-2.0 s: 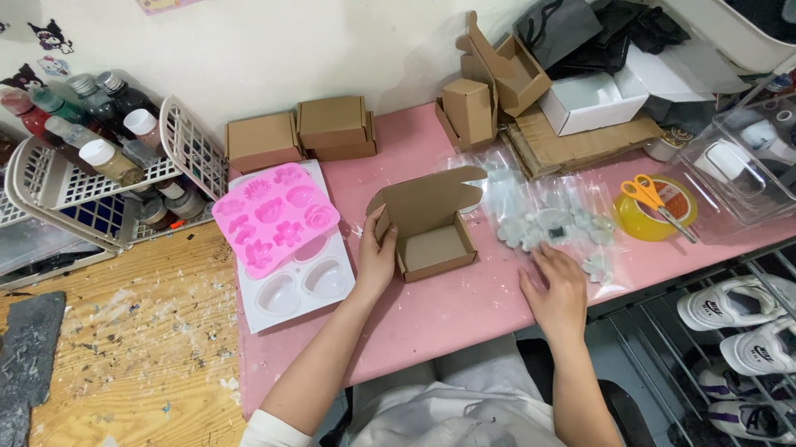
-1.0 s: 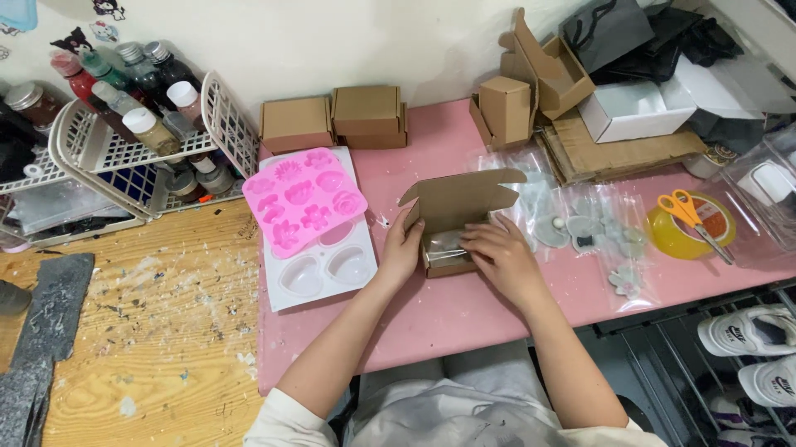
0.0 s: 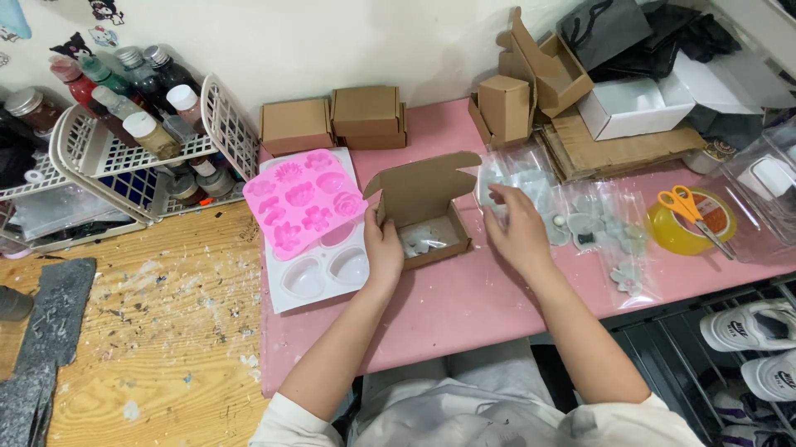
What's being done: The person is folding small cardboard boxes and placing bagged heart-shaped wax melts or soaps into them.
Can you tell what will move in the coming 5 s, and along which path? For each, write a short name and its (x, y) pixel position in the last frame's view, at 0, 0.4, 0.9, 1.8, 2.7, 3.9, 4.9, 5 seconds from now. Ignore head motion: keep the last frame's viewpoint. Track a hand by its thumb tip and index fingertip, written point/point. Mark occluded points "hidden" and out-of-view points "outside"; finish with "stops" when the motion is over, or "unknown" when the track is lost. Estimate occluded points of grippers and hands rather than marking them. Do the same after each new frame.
small brown cardboard mailer box: (425, 219) (433, 218) (442, 215) (438, 213) (437, 214) (452, 239) (462, 254) (463, 257)
bagged grey heart-shaped wax melt: (502, 199) (508, 184) (542, 161) (443, 226) (449, 239) stops
left hand: (389, 220)/(388, 201) (395, 220)/(393, 204) (417, 220)/(388, 192) (435, 244)/(434, 232) (415, 218)/(408, 205) (419, 246)/(378, 213) (427, 271)/(403, 242) (428, 275)/(401, 232)
right hand: (477, 215)/(483, 194) (487, 202)/(500, 201) (545, 179)/(555, 168) (468, 248)/(449, 231) (485, 212)/(491, 197) (489, 231)/(526, 188) (500, 258)/(513, 239) (499, 261)/(523, 228)

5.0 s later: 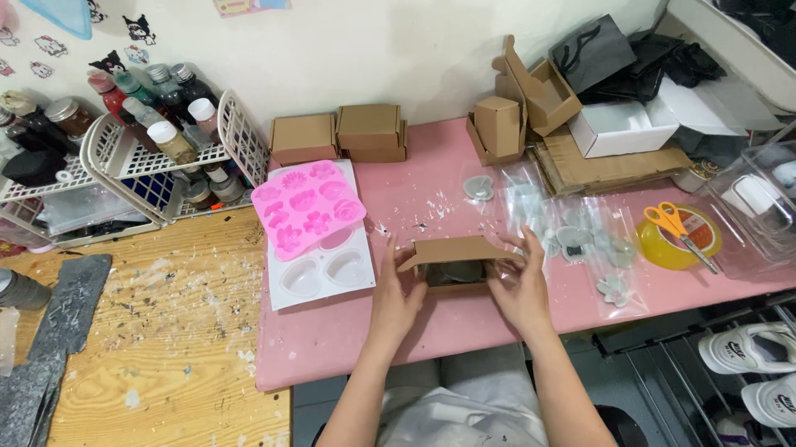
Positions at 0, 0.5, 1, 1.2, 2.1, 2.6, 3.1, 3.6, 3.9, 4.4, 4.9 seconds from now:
small brown cardboard mailer box: (455, 263) (456, 272) (453, 278) (463, 283) (450, 279) (447, 280) (451, 283) (442, 275) stops
left hand: (421, 280)/(397, 238) (423, 297)/(424, 267) (428, 315)/(429, 277) (438, 319)/(426, 279) (441, 311)/(423, 267) (437, 304)/(425, 268) (445, 314)/(424, 263) (457, 313)/(428, 254) (451, 319)/(429, 251) (459, 324)/(429, 252) (458, 323)/(431, 253)
right hand: (490, 270)/(514, 238) (495, 289)/(492, 266) (492, 303)/(487, 274) (507, 293)/(497, 266) (493, 262)/(496, 252) (494, 261)/(494, 252) (495, 261)/(488, 244) (464, 256)/(466, 224) (446, 324)/(452, 302) (456, 313)/(453, 300) (456, 316)/(454, 303)

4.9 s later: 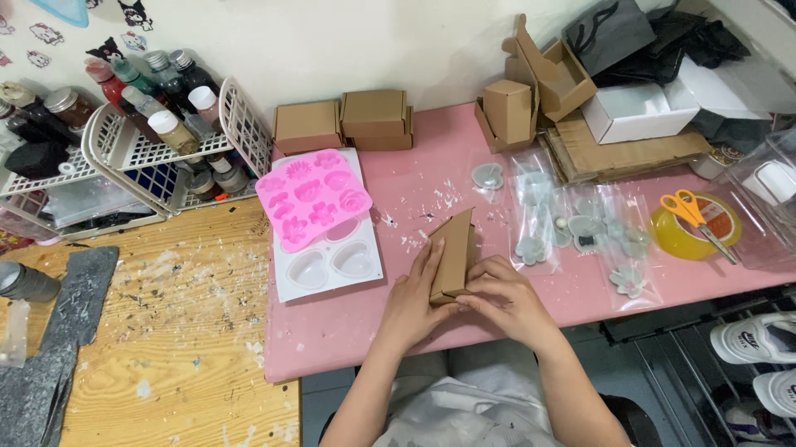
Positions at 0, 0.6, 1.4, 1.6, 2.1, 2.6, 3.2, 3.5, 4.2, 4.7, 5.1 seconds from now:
left hand: (466, 311)/(438, 240) (456, 304)/(440, 244) (448, 291)/(430, 255) (447, 287)/(428, 256) (451, 287)/(427, 256) (450, 283)/(425, 257) (451, 284)/(424, 257) (449, 285)/(424, 259) (447, 284)/(424, 260) (442, 281)/(417, 249) (444, 280)/(428, 263)
right hand: (464, 304)/(462, 291) (473, 306)/(467, 296) (505, 242)/(514, 219) (490, 235)/(490, 221) (484, 231)/(486, 224) (485, 226)/(485, 225) (485, 225)/(486, 221) (487, 228)/(487, 222) (487, 226)/(489, 222) (491, 233)/(490, 231) (490, 226)/(495, 228)

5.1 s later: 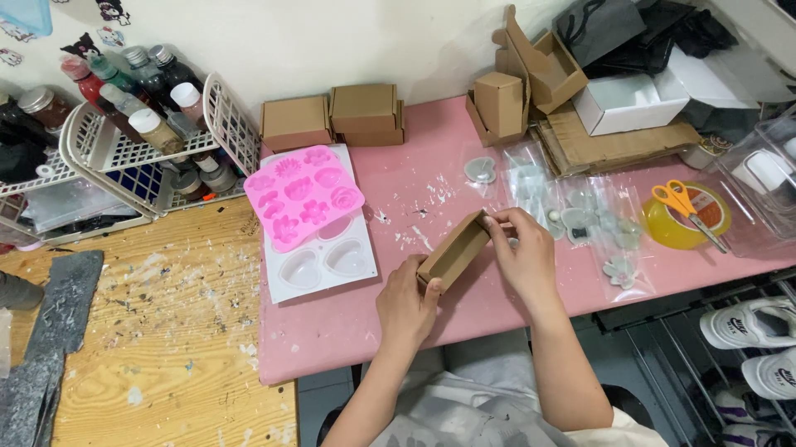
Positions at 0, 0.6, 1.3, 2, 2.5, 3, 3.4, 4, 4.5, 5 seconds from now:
small brown cardboard mailer box: (454, 251) (454, 252) (462, 271) (455, 272) (466, 251) (440, 158) (429, 120) (425, 93) stops
left hand: (444, 276)/(426, 259) (445, 280)/(425, 256) (449, 300)/(429, 251) (443, 316)/(409, 237) (441, 298)/(432, 221) (410, 213)/(400, 175) (385, 146)/(380, 110) (404, 148)/(391, 116) (484, 170)/(479, 161) (470, 177)/(476, 172)
right hand: (489, 220)/(493, 222) (493, 231)/(496, 228) (499, 263)/(490, 232) (490, 284)/(493, 241) (502, 288)/(496, 234) (455, 184)/(461, 138) (443, 147)/(443, 122) (428, 120)/(428, 92) (495, 122)/(529, 100) (479, 124)/(514, 103)

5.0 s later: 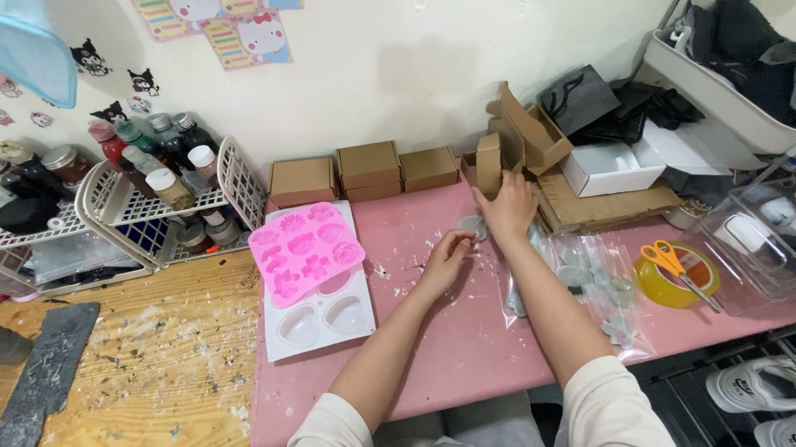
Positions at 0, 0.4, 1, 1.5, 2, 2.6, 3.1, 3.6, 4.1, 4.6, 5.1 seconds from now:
small brown cardboard mailer box: (491, 163) (472, 176) (467, 221) (471, 234) (477, 230) (433, 256) (432, 269) (430, 277) (427, 276) (426, 277) (459, 273)
bagged grey heart-shaped wax melt: (473, 227) (475, 228) (475, 228) (475, 228) (475, 228) (475, 228) (475, 228) (475, 228) (477, 224) (501, 206) (509, 261)
left hand: (467, 240)/(473, 235) (426, 219)/(426, 206) (451, 248)/(430, 218) (443, 239)/(453, 247) (445, 246)/(443, 227) (401, 237)/(399, 235) (407, 245)/(397, 222) (397, 259)/(403, 244) (394, 258)/(397, 244) (393, 259)/(396, 245) (430, 255)/(423, 226)
right hand: (475, 191)/(505, 173) (490, 225)/(497, 192) (460, 256)/(495, 212) (492, 242)/(495, 203) (473, 248)/(488, 216) (474, 247)/(481, 229) (462, 290)/(464, 243) (487, 242)/(491, 230) (475, 236)/(492, 210) (513, 218)/(513, 200) (533, 256)/(534, 231)

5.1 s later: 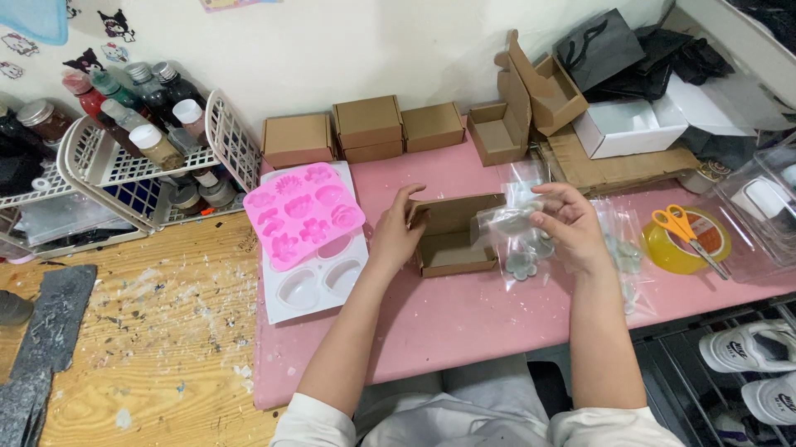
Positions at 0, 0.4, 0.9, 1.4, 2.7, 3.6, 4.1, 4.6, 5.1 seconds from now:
bagged grey heart-shaped wax melt: (510, 223) (485, 242) (460, 246) (461, 241) (446, 247) (453, 260) hidden hidden hidden
bagged grey flower-shaped wax melt: (521, 264) (521, 264) hidden hidden (519, 263) (500, 301) (457, 248) (449, 259) (467, 251)
left hand: (427, 217)/(420, 185) (422, 254)/(385, 207) (436, 270)/(426, 250) (454, 275)/(453, 240) (453, 269)/(438, 263) (474, 302)/(478, 283) (426, 285)/(421, 266) (452, 298)/(440, 269) (468, 296)/(464, 256)
right hand: (535, 219)/(538, 192) (503, 237)/(510, 218) (478, 242)/(486, 226) (477, 241)/(487, 219) (516, 279)/(548, 263) (517, 306)/(518, 285) (483, 257)/(485, 256) (480, 256)/(488, 242) (483, 264)/(488, 254)

